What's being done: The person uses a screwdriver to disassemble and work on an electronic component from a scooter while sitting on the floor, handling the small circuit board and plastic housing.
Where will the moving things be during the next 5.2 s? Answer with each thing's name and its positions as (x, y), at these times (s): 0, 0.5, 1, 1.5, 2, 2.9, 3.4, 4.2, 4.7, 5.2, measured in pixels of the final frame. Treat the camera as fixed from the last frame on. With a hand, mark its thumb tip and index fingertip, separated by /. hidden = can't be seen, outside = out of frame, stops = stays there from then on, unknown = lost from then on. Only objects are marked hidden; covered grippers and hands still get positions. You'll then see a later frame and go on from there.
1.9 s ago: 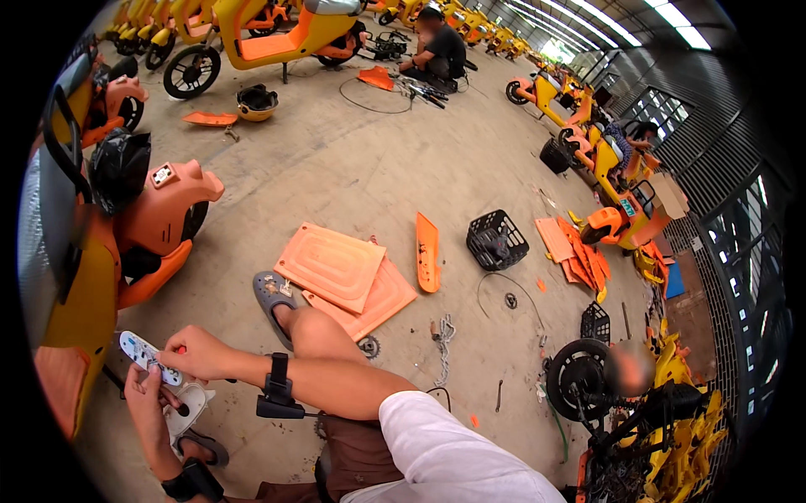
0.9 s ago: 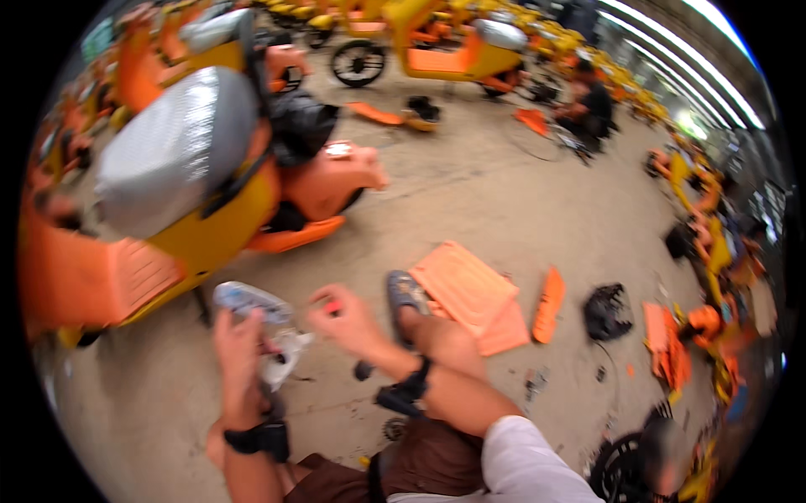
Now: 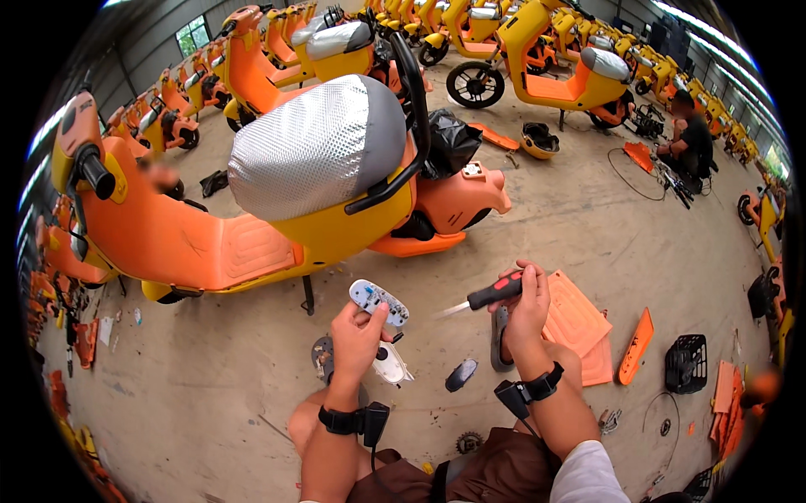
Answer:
white oval circuit board with wired plastic housing: (379, 303) (381, 303) (381, 307) (372, 313) (372, 314) (363, 318) (376, 320) (374, 317) (383, 319) (386, 314)
black and red screwdriver: (481, 298) (450, 296) (448, 295) (442, 302) (444, 307) (437, 307) (446, 307) (444, 303) (452, 302) (457, 300)
left hand: (385, 305)/(383, 306) (389, 302)/(388, 301) (388, 305)/(387, 307) (382, 317)/(372, 325) (381, 320)/(371, 326) (373, 327)/(364, 329) (387, 328)/(376, 329) (384, 323)/(372, 328) (393, 324)/(381, 331) (393, 317)/(381, 326)
right hand: (530, 267)/(518, 264) (508, 274)/(499, 278) (506, 277)/(493, 279) (490, 288)/(482, 286) (472, 302)/(475, 289) (465, 293)/(462, 298) (472, 291)/(472, 294) (472, 299)/(477, 288) (475, 292)/(484, 283) (478, 294)/(490, 271)

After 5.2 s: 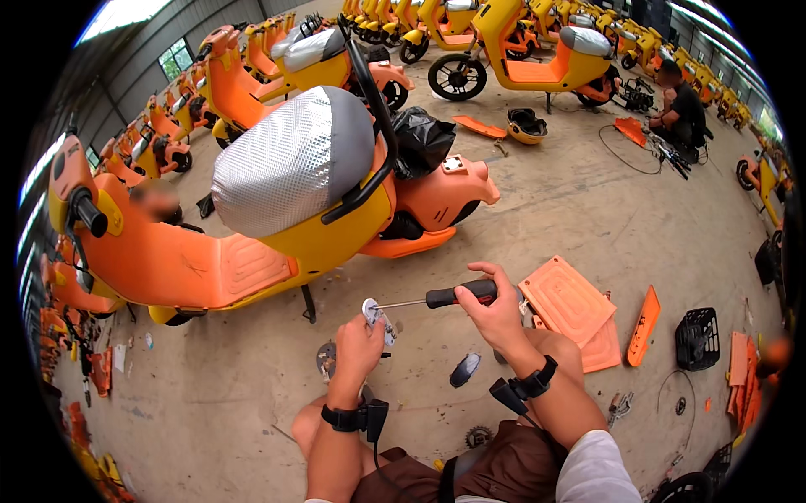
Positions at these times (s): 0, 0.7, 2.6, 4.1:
right hand: (459, 290)/(471, 266) (452, 298)/(460, 265) (457, 298)/(456, 272) (461, 291)/(463, 265)

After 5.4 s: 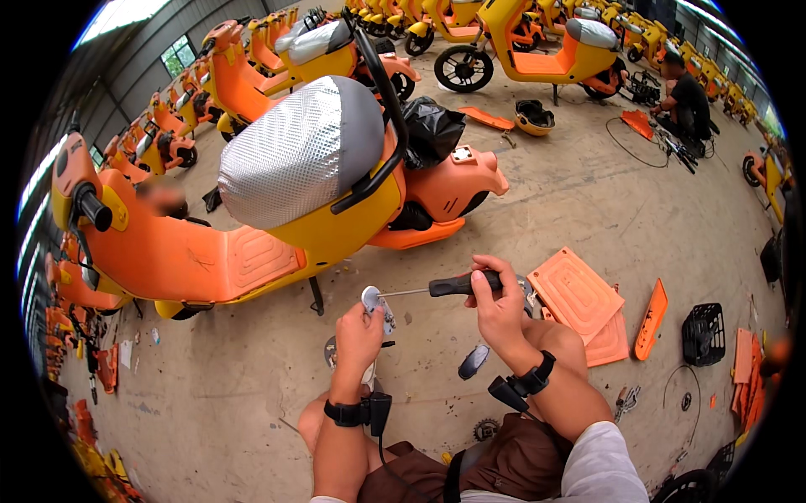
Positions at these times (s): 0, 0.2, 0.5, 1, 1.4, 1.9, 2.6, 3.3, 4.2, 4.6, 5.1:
white oval circuit board with wired plastic housing: (378, 307) (374, 305) (372, 303) (364, 298) (363, 297) (359, 297) (366, 297) (361, 301) (368, 299) (365, 300) (361, 300)
left hand: (380, 308)/(372, 318) (378, 306)/(371, 318) (373, 302)/(370, 313) (363, 295)/(364, 306) (362, 296)/(364, 306) (360, 295)/(362, 308) (371, 298)/(366, 314) (364, 301)/(360, 316) stops

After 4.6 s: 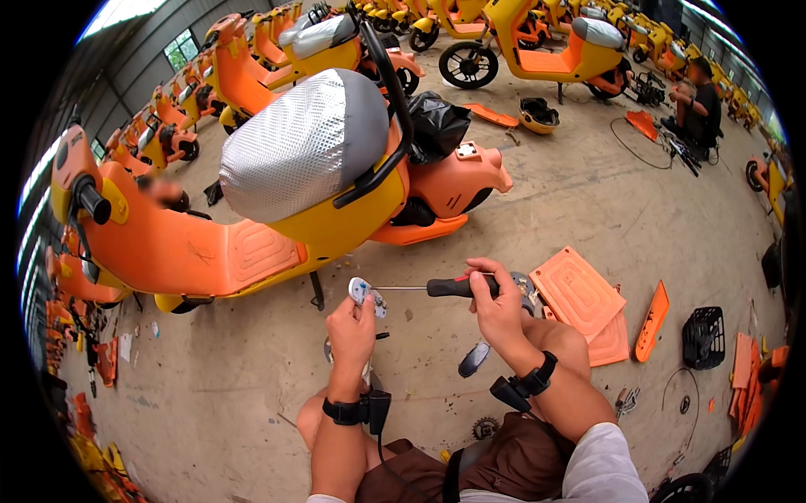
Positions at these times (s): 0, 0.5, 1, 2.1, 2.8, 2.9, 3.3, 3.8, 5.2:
right hand: (474, 275)/(469, 263) (472, 281)/(471, 262) (476, 279)/(480, 255) (474, 283)/(481, 252) (468, 285)/(470, 264) (469, 287)/(472, 263) (477, 276)/(479, 257) (481, 276)/(484, 254) (478, 276)/(473, 263)

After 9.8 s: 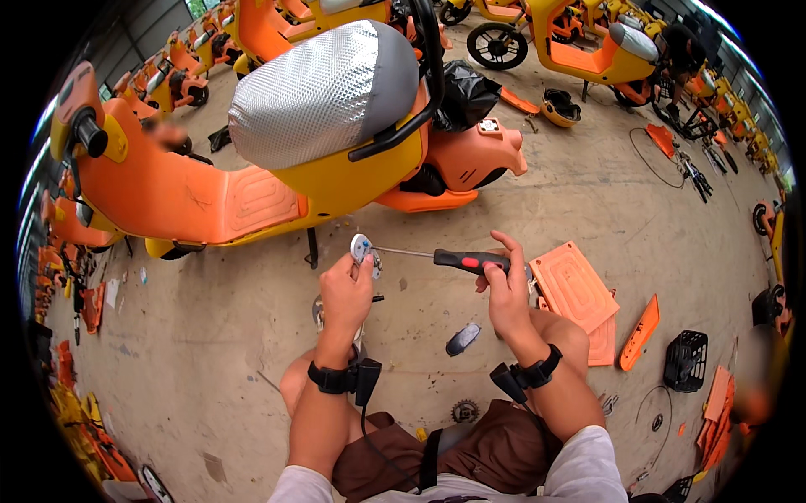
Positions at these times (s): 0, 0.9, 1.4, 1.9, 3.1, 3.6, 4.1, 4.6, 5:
white oval circuit board with wired plastic housing: (364, 253) (375, 260) (403, 271) (397, 272) (391, 270) (391, 270) (386, 269) (380, 264) (379, 261)
black and red screwdriver: (446, 258) (458, 262) (480, 266) (476, 261) (471, 261) (469, 258) (466, 258) stops
left hand: (369, 257)/(361, 271) (383, 266)/(375, 276) (404, 268)/(400, 279) (398, 269)/(393, 278) (393, 269)/(382, 284) (394, 267)/(383, 284) (389, 266)/(380, 280) (385, 263)/(380, 273) (383, 261)/(378, 271)
right hand: (492, 256)/(493, 233) (500, 252)/(500, 239) (518, 256)/(533, 230) (514, 263)/(528, 227) (510, 260)/(516, 226) (509, 260)/(515, 225) (507, 256)/(507, 235) (506, 254)/(505, 242) (506, 254)/(503, 241)

